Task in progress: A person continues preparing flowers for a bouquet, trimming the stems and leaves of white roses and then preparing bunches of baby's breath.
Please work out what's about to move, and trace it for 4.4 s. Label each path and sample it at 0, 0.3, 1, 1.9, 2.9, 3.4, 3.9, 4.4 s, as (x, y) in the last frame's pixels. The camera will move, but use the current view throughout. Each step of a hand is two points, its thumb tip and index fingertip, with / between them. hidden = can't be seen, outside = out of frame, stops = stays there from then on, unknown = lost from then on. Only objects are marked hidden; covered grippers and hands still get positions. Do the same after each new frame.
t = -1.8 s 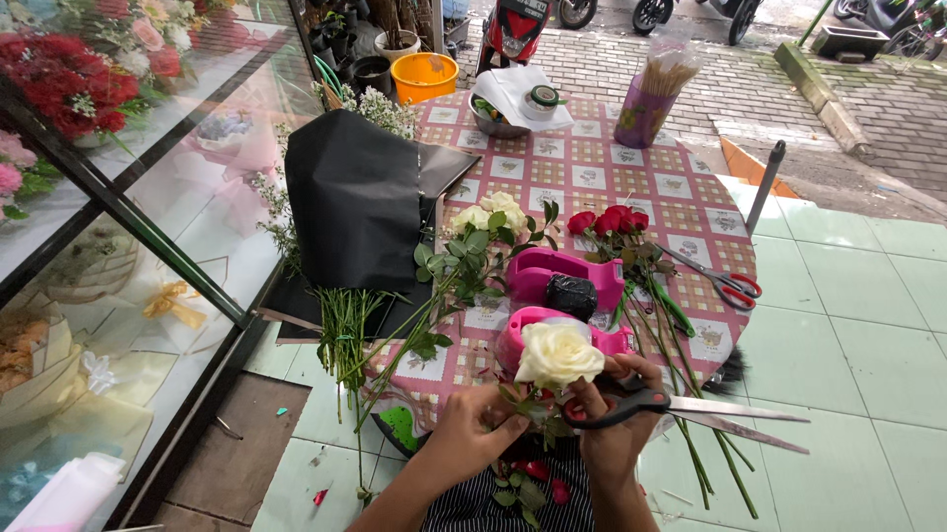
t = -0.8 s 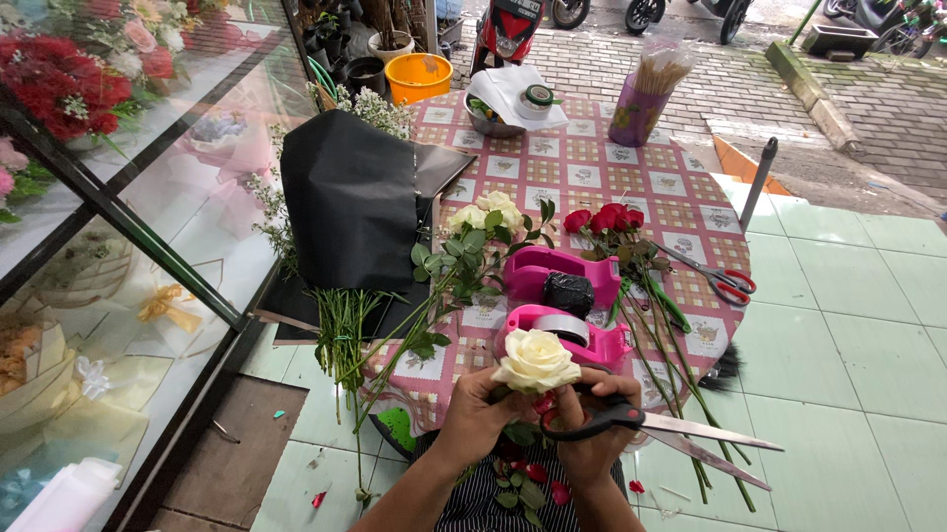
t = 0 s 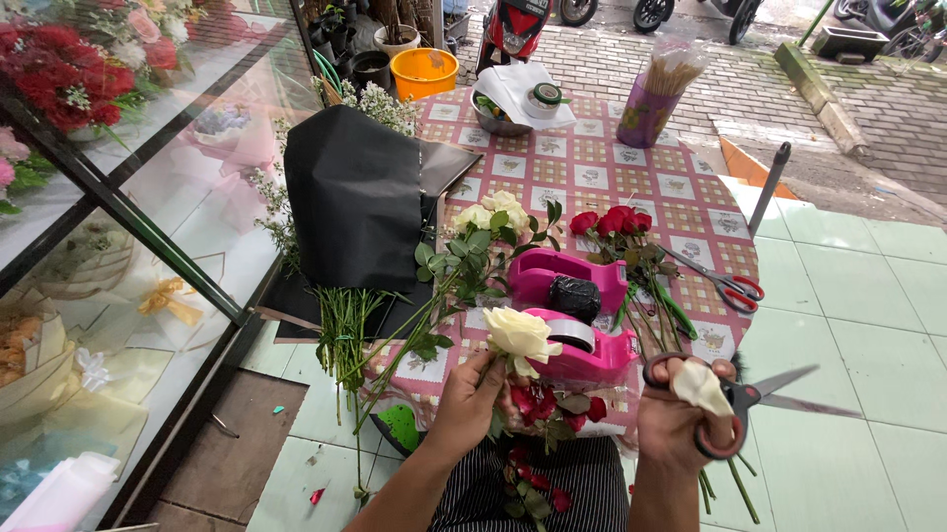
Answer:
black-handled scissors: (747, 395) (719, 402) (624, 406) (741, 421) (630, 384) (709, 386) (619, 388) (607, 387)
long-stemmed white rose: (519, 335) (514, 333) (535, 349) (470, 319) (546, 367) (501, 345) (513, 345) (538, 363)
left hand: (502, 362)/(518, 370) (493, 354)/(508, 378) (519, 377)/(524, 398) (479, 358)/(478, 333) (536, 407)/(537, 389) (487, 378)/(490, 374) (488, 367)/(498, 371) (514, 391)/(510, 393)
right hand: (727, 413)/(721, 374) (672, 428)/(671, 385) (546, 391)/(580, 366) (696, 469)/(697, 389) (556, 398)/(589, 378) (620, 369)/(661, 373) (552, 404)/(579, 356) (527, 395)/(566, 346)

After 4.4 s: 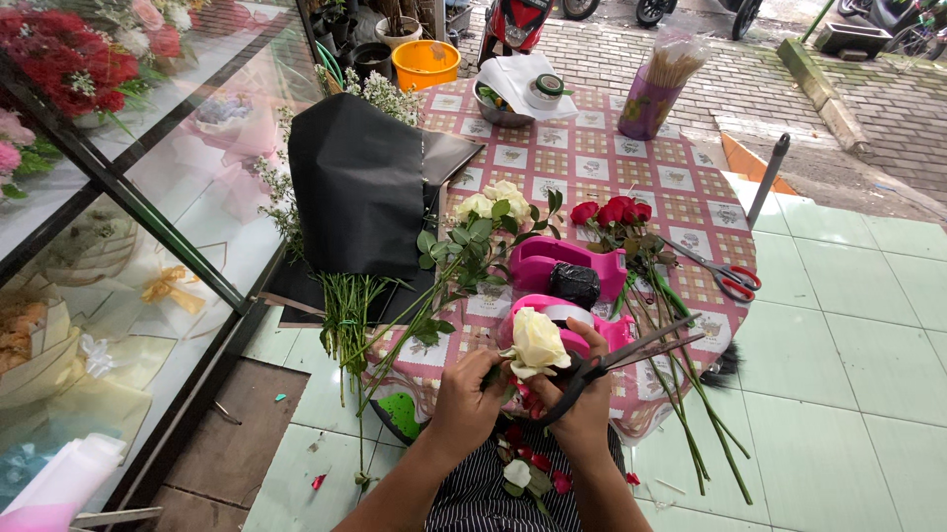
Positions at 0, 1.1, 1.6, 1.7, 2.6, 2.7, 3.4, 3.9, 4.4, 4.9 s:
black-handled scissors: (604, 365) (705, 353) (665, 376) (636, 381) (565, 360) (567, 362) (569, 368) (564, 370) (558, 372) (564, 380)
long-stemmed white rose: (537, 341) (505, 321) (500, 312) (495, 311) (515, 333) (515, 334) (520, 338) (520, 338) (519, 331) (515, 326)
left hand: (514, 368)/(510, 372) (482, 348)/(475, 369) (478, 331)/(474, 358) (472, 327)/(456, 358) (497, 352)/(490, 380) (495, 351)/(493, 378) (501, 358)/(484, 383) (502, 360)/(493, 376) (499, 359)/(494, 349) (491, 358)/(491, 349)
right hand: (526, 373)/(565, 326) (631, 354)/(652, 325) (613, 361)/(644, 338) (595, 370)/(619, 344) (562, 374)/(589, 372) (564, 377)/(589, 375) (563, 383)/(589, 380) (547, 392)/(580, 388) (538, 400)/(572, 394) (547, 399)/(580, 393)

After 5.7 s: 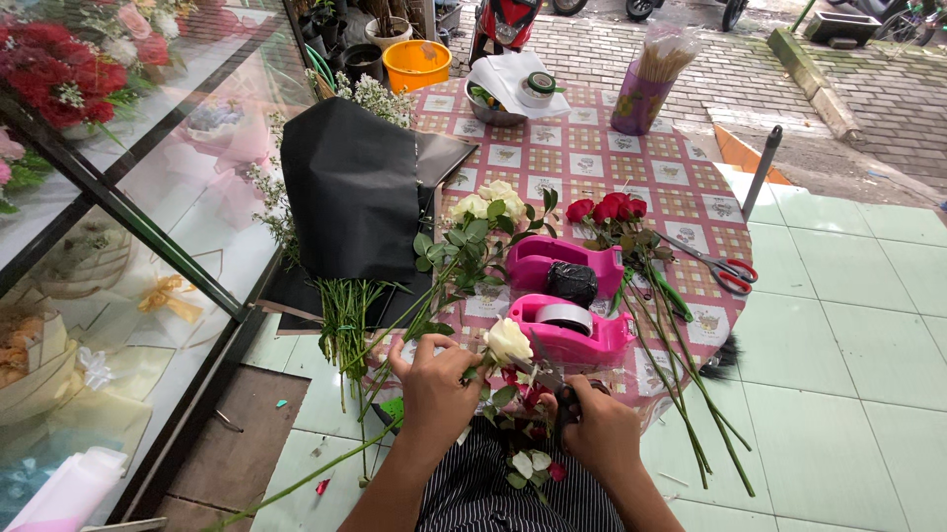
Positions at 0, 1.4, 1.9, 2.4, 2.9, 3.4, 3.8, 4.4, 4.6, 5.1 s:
black-handled scissors: (559, 386) (574, 419) (554, 398) (563, 429) (549, 438) (691, 393) (666, 369) (724, 390) (732, 396) (731, 396)
long-stemmed white rose: (506, 343) (498, 349) (504, 354) (463, 380) (120, 375) (545, 153) (621, 209) stops
long-stemmed white rose: (471, 208) (471, 208) (471, 208) (471, 208) (471, 208) (471, 208) (471, 208) (472, 208) (468, 205) (489, 180)
left hand: (487, 367)/(481, 367) (471, 358)/(463, 373) (468, 365)/(466, 380) (455, 398)/(464, 373) (196, 386)/(237, 363) (444, 328)/(446, 311) (446, 324)/(443, 307) (446, 296)/(429, 291) (434, 290)/(426, 294) (429, 269)/(430, 266)
right hand: (546, 399)/(569, 386) (542, 416)/(555, 398) (535, 412)/(553, 401) (524, 432)/(537, 412) (519, 484)/(512, 463) (668, 375)/(685, 376) (654, 377)/(670, 365) (693, 382)/(708, 376) (698, 386)/(711, 383) (692, 386)/(707, 384)

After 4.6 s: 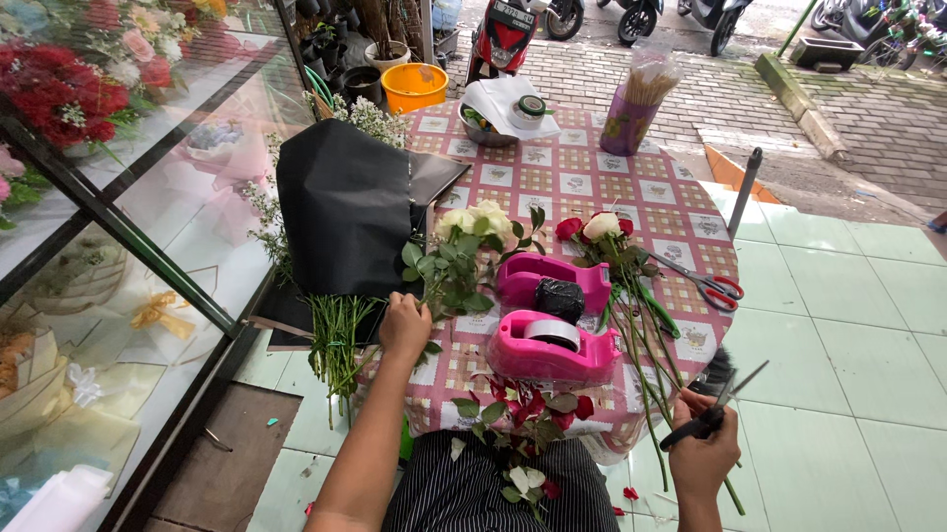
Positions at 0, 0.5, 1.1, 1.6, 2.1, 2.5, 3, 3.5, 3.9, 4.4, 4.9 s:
black-handled scissors: (715, 411) (714, 412) (678, 417) (625, 418) (539, 445) (574, 451) (591, 398) (547, 407) (663, 413) (615, 390) (687, 410)
long-stemmed white rose: (456, 223) (475, 199) (455, 142) (461, 186) (375, 178) (332, 263) (574, 307) (581, 318) (577, 332) (538, 371) (503, 346)
left hand: (425, 306)/(416, 310) (419, 285)/(420, 282) (405, 291)/(430, 299) (436, 347)/(435, 345) (400, 336)/(432, 383) (462, 391)/(460, 424) (525, 429)/(499, 443) (505, 395)/(518, 363) (496, 384)/(499, 402) (505, 400)/(510, 361) (482, 369)/(494, 362)
right hand: (681, 401)/(694, 398) (676, 401)/(690, 399) (642, 407)/(659, 401) (588, 412)/(599, 404) (538, 465)/(533, 441) (539, 448)/(546, 428) (520, 397)/(543, 393) (505, 398)/(515, 380) (594, 408)/(630, 375) (554, 389)/(582, 372) (609, 379)/(664, 378)

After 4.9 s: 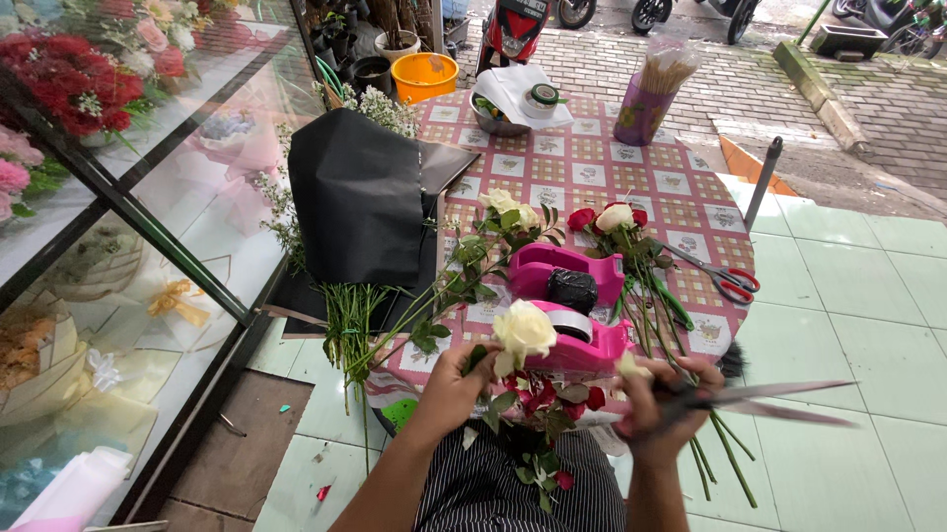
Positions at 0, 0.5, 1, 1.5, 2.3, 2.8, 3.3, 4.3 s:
black-handled scissors: (704, 399) (670, 396) (620, 397) (620, 418) (583, 377) (590, 374) (577, 385) (539, 387)
long-stemmed white rose: (524, 331) (523, 333) (543, 348) (545, 359) (523, 343) (541, 369) (515, 350) (490, 329)
left hand: (496, 357)/(508, 351) (504, 356)/(501, 347) (525, 381)/(519, 376) (529, 382)/(528, 379) (499, 360)/(511, 382) (516, 389)/(519, 406) (503, 376)/(497, 367) (474, 355)/(473, 350)
right hand: (625, 368)/(681, 367) (593, 380)/(628, 364) (551, 387)/(592, 358) (560, 387)/(595, 373) (529, 390)/(564, 339) (534, 392)/(558, 340) (535, 396)/(559, 339) (530, 407)/(551, 383)

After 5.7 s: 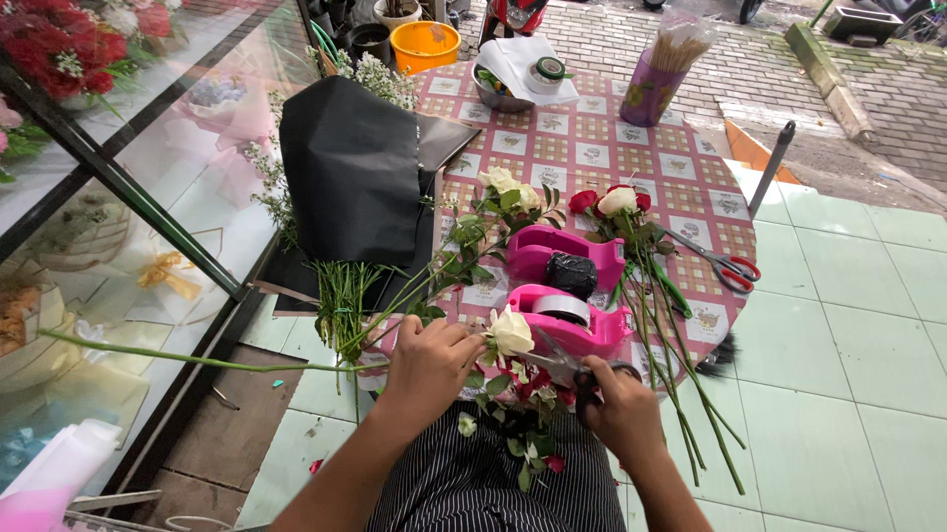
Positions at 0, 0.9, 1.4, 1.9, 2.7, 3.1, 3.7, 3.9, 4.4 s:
black-handled scissors: (577, 372) (546, 367) (539, 372) (555, 384) (581, 404) (618, 393) (590, 414) (609, 415) (580, 450)
long-stemmed white rose: (509, 331) (505, 324) (500, 327) (498, 328) (483, 366) (526, 348) (541, 434) (535, 436) (148, 346)
left hand: (482, 348)/(479, 345) (483, 348)/(485, 343) (472, 353)/(479, 343) (471, 337)/(465, 355) (485, 390)/(505, 381) (516, 376)/(525, 391) (522, 448)/(518, 466) (520, 456)/(533, 447) (225, 373)/(234, 355)
right hand: (591, 399)/(587, 362) (540, 382)/(554, 374) (535, 390)/(552, 379) (524, 401)/(544, 395) (530, 409)/(548, 393) (544, 408)/(581, 366) (562, 417)/(581, 407) (575, 410)/(586, 391) (536, 479)/(541, 444)

